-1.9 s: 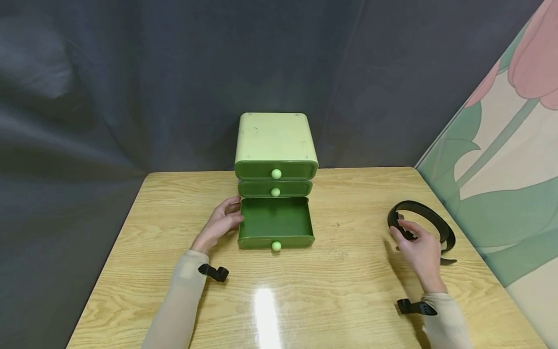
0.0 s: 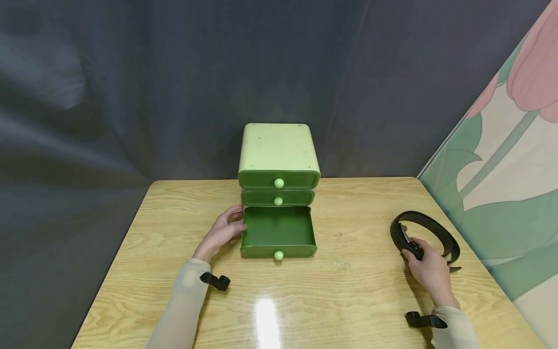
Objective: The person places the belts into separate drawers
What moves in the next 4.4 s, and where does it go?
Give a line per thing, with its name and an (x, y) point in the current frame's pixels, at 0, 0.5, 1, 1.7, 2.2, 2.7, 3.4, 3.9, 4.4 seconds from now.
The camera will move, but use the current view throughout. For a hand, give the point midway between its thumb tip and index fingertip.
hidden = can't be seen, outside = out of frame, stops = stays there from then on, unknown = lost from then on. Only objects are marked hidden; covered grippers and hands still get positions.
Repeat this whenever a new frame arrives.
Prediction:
coiled black belt: (425, 238) (425, 239) (424, 237) (416, 235) (407, 234) (402, 234) (393, 231) (385, 231) (376, 231)
right hand: (415, 243) (415, 243) (418, 241) (412, 239) (406, 241) (401, 241) (393, 240) (386, 241) (380, 242)

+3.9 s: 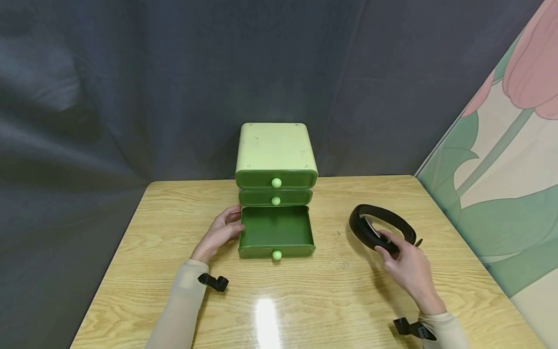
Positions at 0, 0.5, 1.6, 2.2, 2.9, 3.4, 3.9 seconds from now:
coiled black belt: (383, 230) (374, 230) (358, 232) (343, 235) (327, 233) (314, 233) (302, 234)
right hand: (384, 239) (378, 240) (362, 244) (348, 249) (333, 248) (321, 249) (311, 250)

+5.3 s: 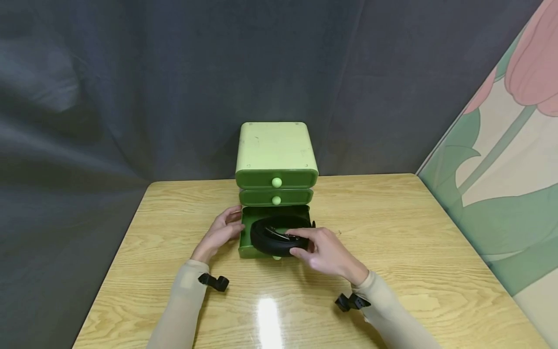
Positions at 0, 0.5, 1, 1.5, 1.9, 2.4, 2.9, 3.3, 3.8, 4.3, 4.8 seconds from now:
coiled black belt: (282, 236) (280, 230) (278, 227) (278, 226) (275, 226) stops
right hand: (294, 242) (290, 237) (287, 233) (285, 234) (279, 237) (281, 240) (282, 238) (285, 231) (284, 246) (280, 258) (280, 261)

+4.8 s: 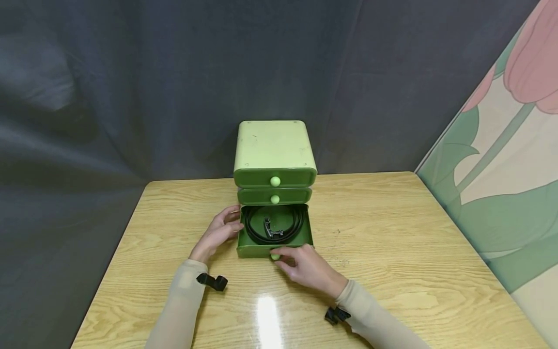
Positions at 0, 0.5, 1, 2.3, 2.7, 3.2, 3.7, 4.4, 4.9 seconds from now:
green drawer with round knob: (275, 246) (275, 246) (275, 244) (275, 236) (275, 233) (274, 231) (274, 230) (275, 224) (275, 223)
right hand: (279, 260) (279, 258) (279, 256) (278, 243) (278, 241) (278, 239) (278, 236) (279, 230) (279, 228)

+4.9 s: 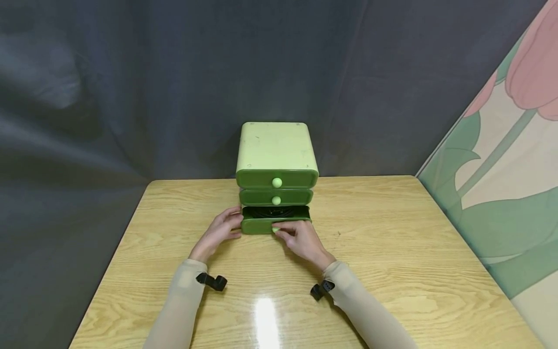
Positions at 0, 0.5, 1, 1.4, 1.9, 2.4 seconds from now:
right hand: (280, 229) (280, 226) (280, 223) (279, 220) stops

